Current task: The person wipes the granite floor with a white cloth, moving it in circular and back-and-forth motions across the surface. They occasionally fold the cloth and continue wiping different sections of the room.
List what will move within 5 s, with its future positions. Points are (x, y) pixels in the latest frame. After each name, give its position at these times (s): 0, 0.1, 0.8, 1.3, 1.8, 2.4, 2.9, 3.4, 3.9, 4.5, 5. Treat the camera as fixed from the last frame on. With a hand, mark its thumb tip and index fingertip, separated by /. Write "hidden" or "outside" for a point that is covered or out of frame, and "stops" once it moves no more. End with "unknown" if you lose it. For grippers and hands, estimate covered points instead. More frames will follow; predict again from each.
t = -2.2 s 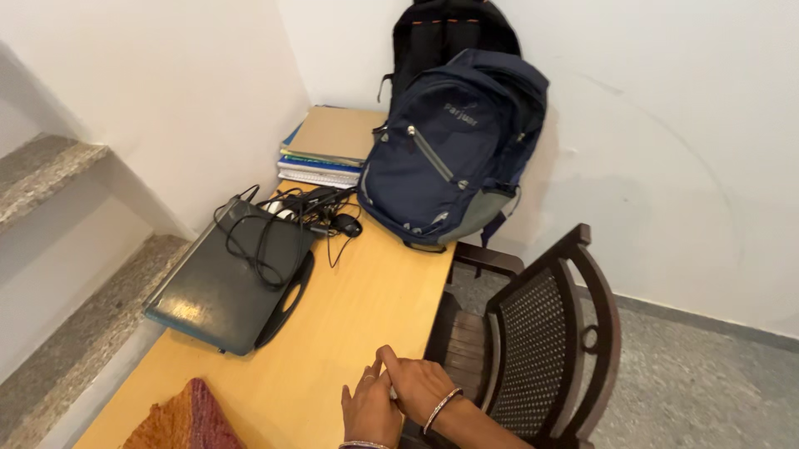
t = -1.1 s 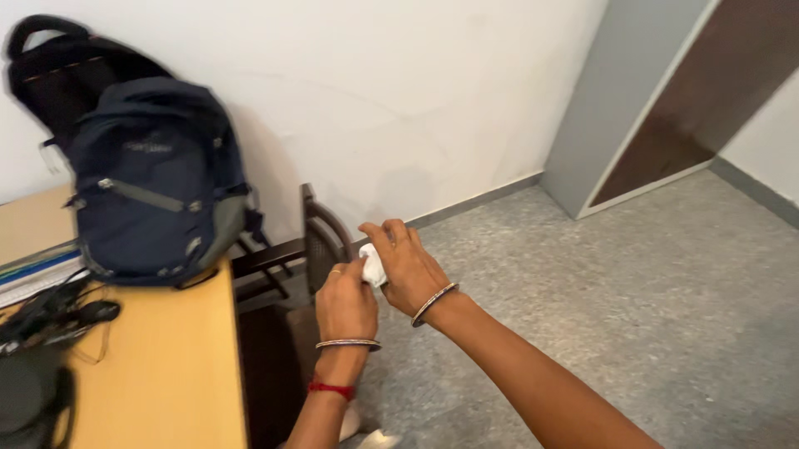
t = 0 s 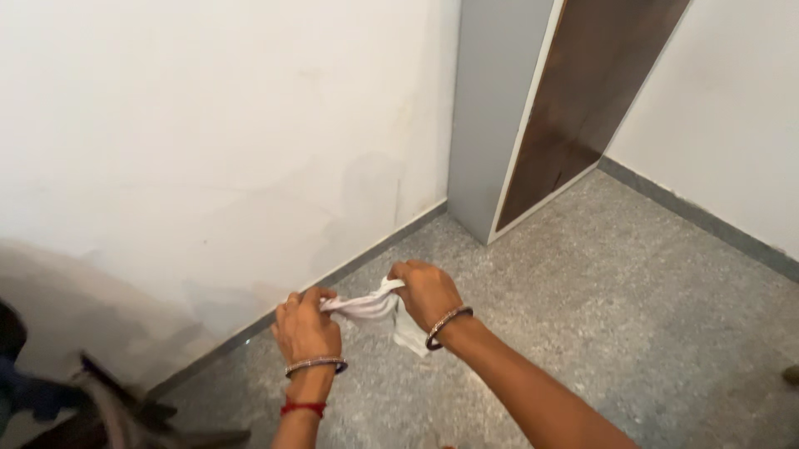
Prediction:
white cloth: (375, 308) (377, 294) (411, 206) (427, 204) (407, 207) (400, 221) (401, 236) (410, 242) (421, 253) (450, 286) (445, 241)
left hand: (321, 315)/(329, 297) (329, 293)/(333, 279) (403, 218)/(401, 211) (414, 203)/(409, 192) (401, 217)/(398, 205) (400, 227)/(395, 218) (401, 249)/(395, 233) (410, 278)/(399, 265) (418, 271)/(412, 256) (442, 299)/(428, 284) (446, 249)/(430, 236)
right hand: (394, 286)/(394, 279) (396, 271)/(396, 263) (417, 192)/(415, 184) (437, 216)/(426, 198) (412, 208)/(401, 195) (400, 220)/(400, 210) (407, 234)/(395, 226) (398, 255)/(394, 239) (419, 272)/(410, 257) (444, 297)/(436, 293) (461, 225)/(460, 226)

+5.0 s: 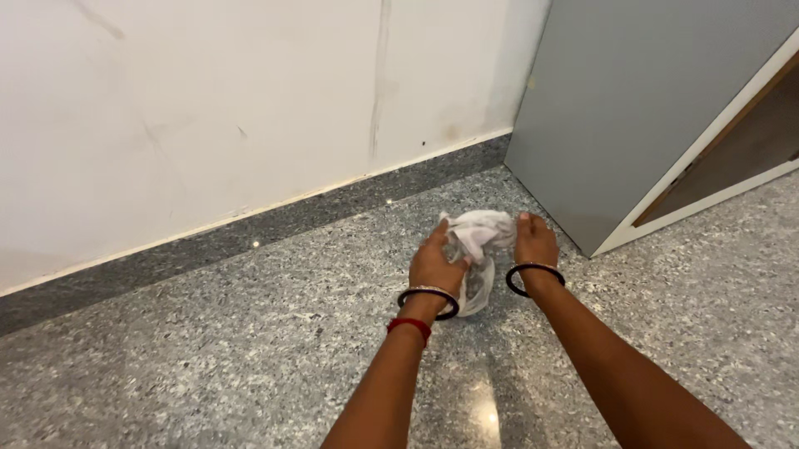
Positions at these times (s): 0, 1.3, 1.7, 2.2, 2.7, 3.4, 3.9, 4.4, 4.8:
white cloth: (476, 243) (368, 274) (323, 332) (433, 219) (445, 242) (533, 215) (495, 180) (423, 219) (365, 245)
left hand: (467, 262)/(444, 224) (356, 269)/(352, 267) (319, 276)/(314, 272) (387, 254)/(391, 231) (410, 273)/(414, 246) (478, 267)/(483, 242) (480, 277)/(462, 222) (407, 256)/(398, 225) (367, 255)/(373, 240)
right hand: (521, 220)/(520, 224) (354, 314)/(350, 282) (348, 303)/(347, 304) (449, 212)/(441, 198) (427, 262)/(428, 237) (491, 234)/(525, 212) (471, 193)/(489, 171) (410, 264)/(406, 222) (358, 297)/(350, 267)

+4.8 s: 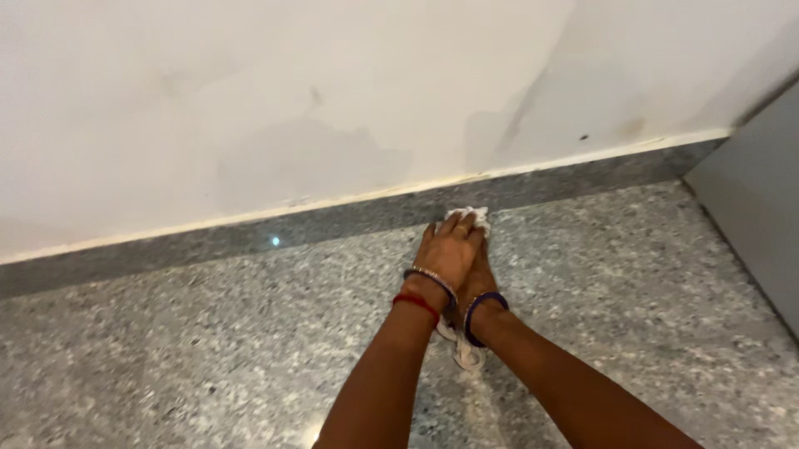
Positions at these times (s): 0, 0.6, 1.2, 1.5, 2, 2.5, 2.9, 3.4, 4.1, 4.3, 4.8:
white cloth: (467, 231) (364, 240) (353, 362) (293, 380) outside outside (187, 350) (230, 330) (205, 237) (211, 223) (190, 248)
left hand: (467, 248)/(479, 227) (368, 247)/(374, 237) (326, 328)/(326, 311) (275, 391)/(276, 362) outside (4, 374)/outside (213, 339)/(214, 302) (212, 320)/(202, 287) (183, 235)/(170, 205) (221, 239)/(214, 202) (207, 272)/(218, 253)
right hand: (440, 294)/(439, 252) (339, 286)/(345, 250) (332, 373)/(317, 347) (287, 447)/(269, 420) outside outside (123, 244)/(113, 241) (239, 383)/(237, 298) (231, 241)/(211, 203) (245, 253)/(226, 219) (250, 277)/(221, 259)

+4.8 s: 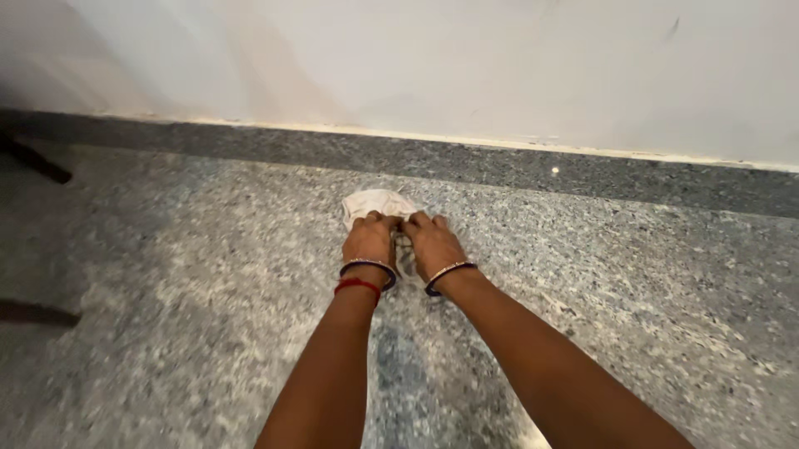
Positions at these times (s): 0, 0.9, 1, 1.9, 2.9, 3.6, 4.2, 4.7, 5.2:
white cloth: (381, 210) (263, 394) (236, 431) outside outside outside outside outside outside
left hand: (387, 236)/(399, 221) (273, 434)/(276, 413) outside/(256, 448) outside outside (490, 432)/(492, 400) (793, 447)/(796, 428) outside outside
right hand: (424, 251)/(403, 227) outside/(279, 415) outside outside outside outside/(503, 419) outside outside outside

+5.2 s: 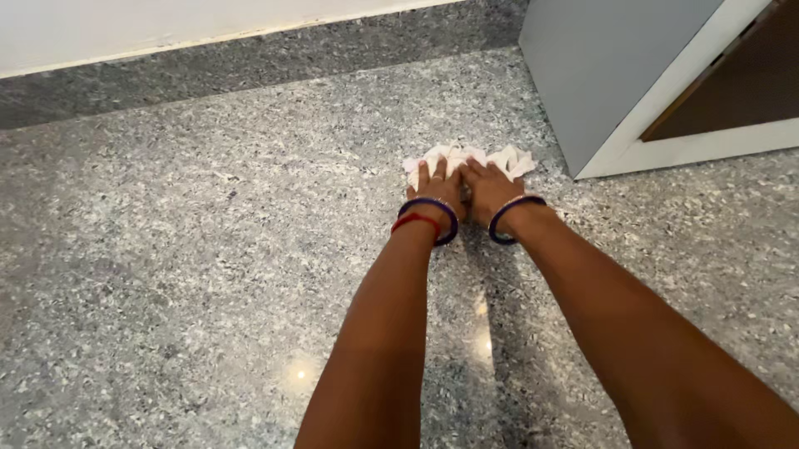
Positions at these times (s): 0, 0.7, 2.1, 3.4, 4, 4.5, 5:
white cloth: (467, 163) (464, 228) (311, 377) outside outside outside outside
left hand: (463, 201)/(458, 166) (448, 271)/(470, 241) (300, 405)/(294, 389) outside outside outside outside
right hand: (466, 197)/(461, 163) (492, 261)/(471, 246) (313, 421)/(328, 386) outside outside outside outside

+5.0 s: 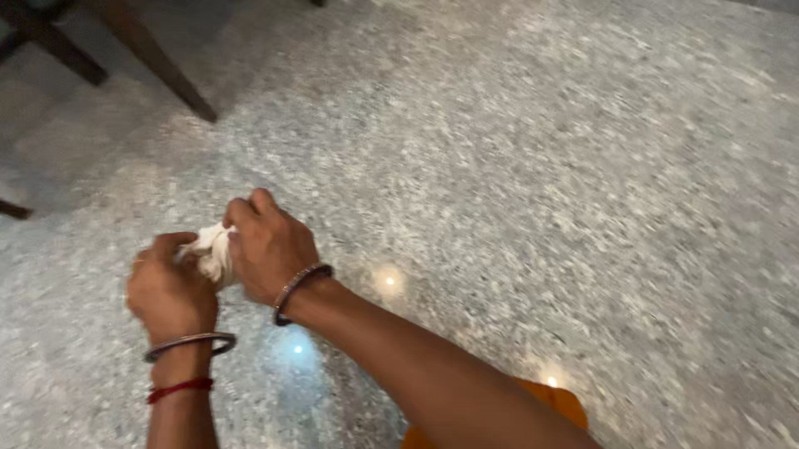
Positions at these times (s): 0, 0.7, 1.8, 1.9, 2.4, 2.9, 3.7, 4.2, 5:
white cloth: (212, 253) (212, 257) (363, 221) (357, 224) (254, 330) (164, 257) (476, 146) (753, 180) outside
left hand: (190, 257)/(192, 241) (180, 259)/(191, 238) (356, 253)/(360, 227) (350, 256)/(353, 234) (241, 333)/(242, 323) (150, 263)/(142, 248) (444, 129)/(463, 102) (787, 119)/(792, 102) outside
right hand: (235, 240)/(234, 226) (236, 251)/(233, 241) (359, 283)/(362, 236) (358, 275)/(358, 241) (256, 332)/(270, 323) (190, 266)/(186, 249) (505, 140)/(507, 133) outside/(793, 159) outside

